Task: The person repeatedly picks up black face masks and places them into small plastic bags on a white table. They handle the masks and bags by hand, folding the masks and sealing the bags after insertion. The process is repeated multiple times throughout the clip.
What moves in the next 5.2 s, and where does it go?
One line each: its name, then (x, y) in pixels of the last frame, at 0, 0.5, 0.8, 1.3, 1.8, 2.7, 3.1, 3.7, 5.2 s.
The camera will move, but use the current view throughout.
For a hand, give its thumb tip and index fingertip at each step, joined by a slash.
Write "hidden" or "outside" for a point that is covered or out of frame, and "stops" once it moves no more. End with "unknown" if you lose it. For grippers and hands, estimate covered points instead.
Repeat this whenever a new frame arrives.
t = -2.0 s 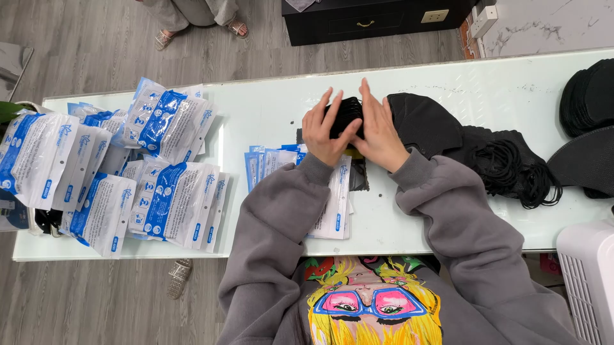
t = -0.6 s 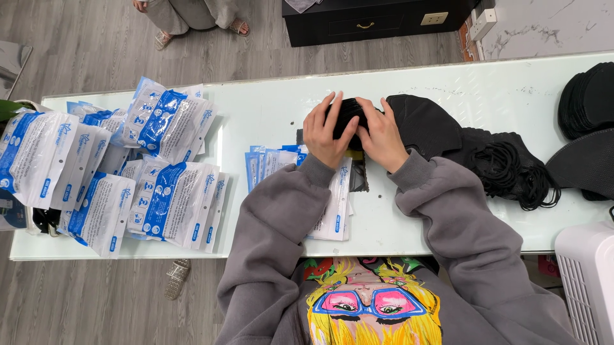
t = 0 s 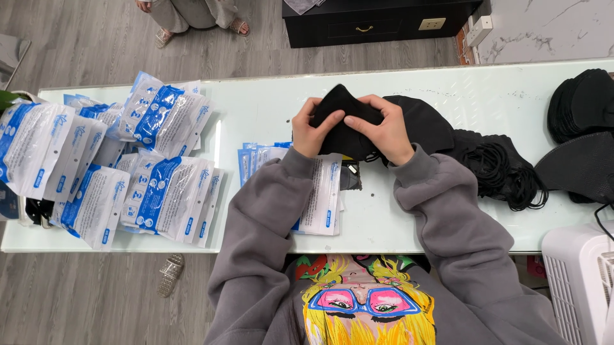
stack of black face masks: (345, 123) (370, 100) (390, 83) (390, 86) (389, 88) (356, 107) (359, 108) (358, 112) (359, 148)
blue and white plastic mask bag: (319, 196) (319, 196) (319, 196) (293, 188) (294, 185) (298, 115) (293, 118) (288, 116) (318, 123)
left hand: (342, 113)/(331, 105) (327, 141)/(314, 122) (341, 196)/(320, 176) (317, 194)/(322, 191) (318, 196)/(318, 200) (329, 131)/(322, 123) (321, 125)/(319, 113) (326, 114)/(322, 115) (353, 137)/(359, 123)
right hand: (344, 120)/(350, 106) (361, 106)/(373, 84) (391, 94)/(397, 72) (390, 99)/(396, 73) (388, 101)/(391, 78) (347, 118)/(356, 97) (355, 113)/(370, 96) (341, 121)/(358, 103) (357, 150)/(353, 139)

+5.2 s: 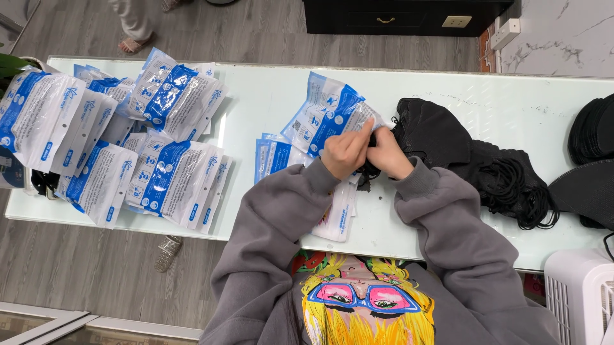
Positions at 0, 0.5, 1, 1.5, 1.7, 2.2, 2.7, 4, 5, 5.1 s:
stack of black face masks: (368, 144) (372, 138) (377, 130) (384, 118) (384, 125) hidden hidden hidden hidden hidden
blue and white plastic mask bag: (332, 117) (363, 130) (382, 152) (387, 129) (390, 135) (380, 135) (371, 135) (365, 139) (370, 103) (367, 106)
left hand: (365, 133)/(373, 120) (396, 162)/(403, 148) (386, 148)/(391, 134) (356, 124)/(354, 114) (369, 141)/(367, 101) (346, 134)/(350, 145) (342, 119)/(349, 136) (344, 120)/(347, 120) (376, 134)/(348, 92) (397, 160)/(365, 103)
right hand: (366, 146)/(363, 135) (374, 150)/(367, 129) (371, 166)/(372, 147) (388, 135)/(376, 125) (406, 135)/(376, 140) (378, 144)/(376, 134) (397, 134)/(393, 130) (393, 117)/(400, 124) (408, 107)/(413, 108) (399, 116)/(402, 117)

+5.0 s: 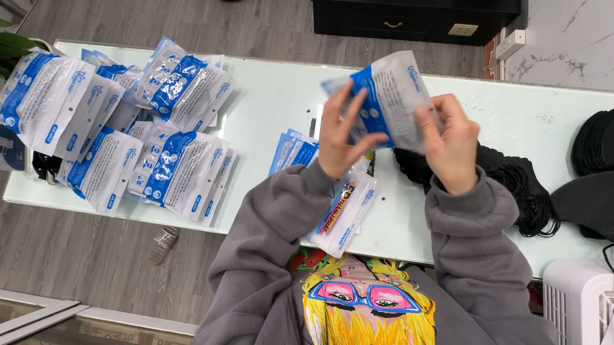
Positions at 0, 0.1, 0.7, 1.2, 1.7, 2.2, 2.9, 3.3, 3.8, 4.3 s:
blue and white plastic mask bag: (384, 102) (380, 104) (373, 136) (181, 159) (176, 163) stops
bunch of black face masks: hidden hidden hidden hidden hidden (432, 131) (433, 125) (378, 141) (378, 121) (370, 113)
left hand: (387, 133)/(363, 89) (406, 160)/(379, 101) (364, 157)/(368, 121) (178, 189)/(181, 143) (228, 178)/(180, 140) (388, 126)/(391, 99) (388, 128)/(378, 96) (389, 141)/(392, 111) (371, 115)/(382, 126) (364, 107)/(376, 113)
right hand: (420, 107)/(425, 109) (410, 116)/(413, 118) (370, 171)/(357, 174) (375, 167)/(361, 171) (396, 156)/(391, 142) (444, 137)/(451, 119) (454, 110)/(454, 102) (387, 124)/(381, 124) (433, 126)/(450, 92) (428, 137)/(443, 112)

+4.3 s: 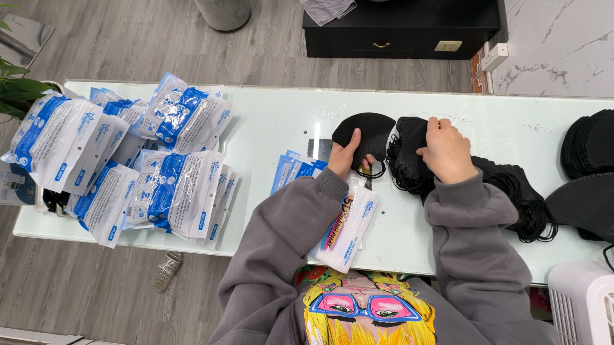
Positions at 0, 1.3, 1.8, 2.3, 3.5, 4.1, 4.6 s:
bunch of black face masks: (365, 134) (369, 141) (370, 148) (374, 141) (363, 128) stops
black face mask: (414, 140) (381, 147) hidden hidden hidden hidden hidden
black face mask: hidden hidden hidden (420, 144) (432, 138) (423, 143) (423, 148)
left hand: (358, 129)/(370, 134) (335, 130)/(388, 137) (377, 153)/(383, 147) (372, 143)/(375, 138) (363, 127)/(368, 134) (365, 130)/(367, 120) (362, 130)/(367, 121)
right hand: (422, 153)/(434, 130) (387, 128)/(390, 129) (382, 134)/(381, 121) (428, 155)/(436, 127) (447, 117)/(447, 111) (430, 147)/(450, 126) (436, 138)/(444, 134)

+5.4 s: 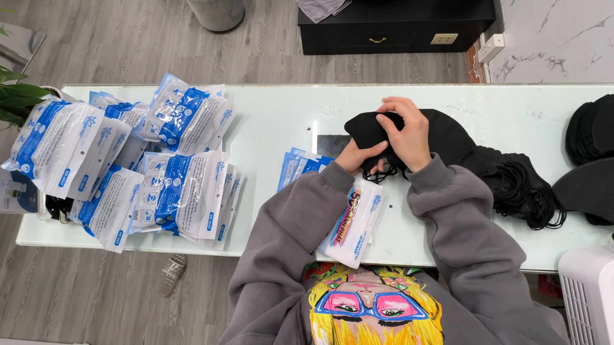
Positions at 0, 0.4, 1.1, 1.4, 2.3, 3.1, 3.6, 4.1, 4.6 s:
bunch of black face masks: (372, 132) (375, 129) (370, 126) (363, 122) (372, 127) (362, 119) (376, 125) (377, 136) (367, 121)
black face mask: hidden hidden hidden hidden (427, 136) (442, 124) (387, 139) hidden hidden
left hand: (387, 143)/(392, 139) (381, 137)/(385, 134) (377, 130)/(380, 135) (358, 115)/(382, 133) (379, 139)/(381, 128) (373, 127)/(373, 134) (353, 129)/(386, 127) (389, 152)/(389, 136) (375, 134)/(375, 124)
right hand: (378, 113)/(379, 111) (421, 116)/(424, 99) (464, 121)/(464, 118) (440, 112)/(442, 107) (437, 137)/(454, 108) (463, 112)/(469, 112) (405, 127)/(410, 122) (398, 126)/(397, 120) (429, 144)/(446, 117)

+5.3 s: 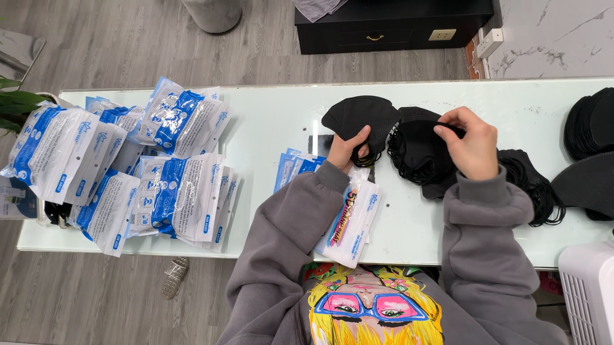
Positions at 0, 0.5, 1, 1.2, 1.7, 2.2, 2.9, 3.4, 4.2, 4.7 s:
bunch of black face masks: (362, 119) (367, 126) (367, 132) (367, 128) (363, 118) (359, 118) (368, 128) (368, 126) stops
black face mask: (426, 144) (378, 135) hidden hidden hidden hidden hidden hidden hidden hidden
black face mask: hidden hidden hidden hidden (420, 135) (423, 142) (376, 132) hidden hidden hidden
left hand: (368, 128)/(367, 117) (341, 118)/(376, 117) (384, 151)/(386, 147) (382, 144)/(383, 145) (374, 136)/(373, 122) (367, 125)/(369, 124) (338, 124)/(386, 128) (380, 142)/(382, 135) (379, 139)/(379, 128) (376, 138)/(374, 124)
right hand: (437, 129)/(441, 122) (385, 114)/(390, 105) (383, 107)/(385, 96) (395, 105)/(396, 93) (424, 147)/(445, 117) (441, 128)/(440, 123) (383, 109)/(383, 104) (399, 116)/(398, 100) (428, 141)/(441, 116) (438, 136)/(445, 124)

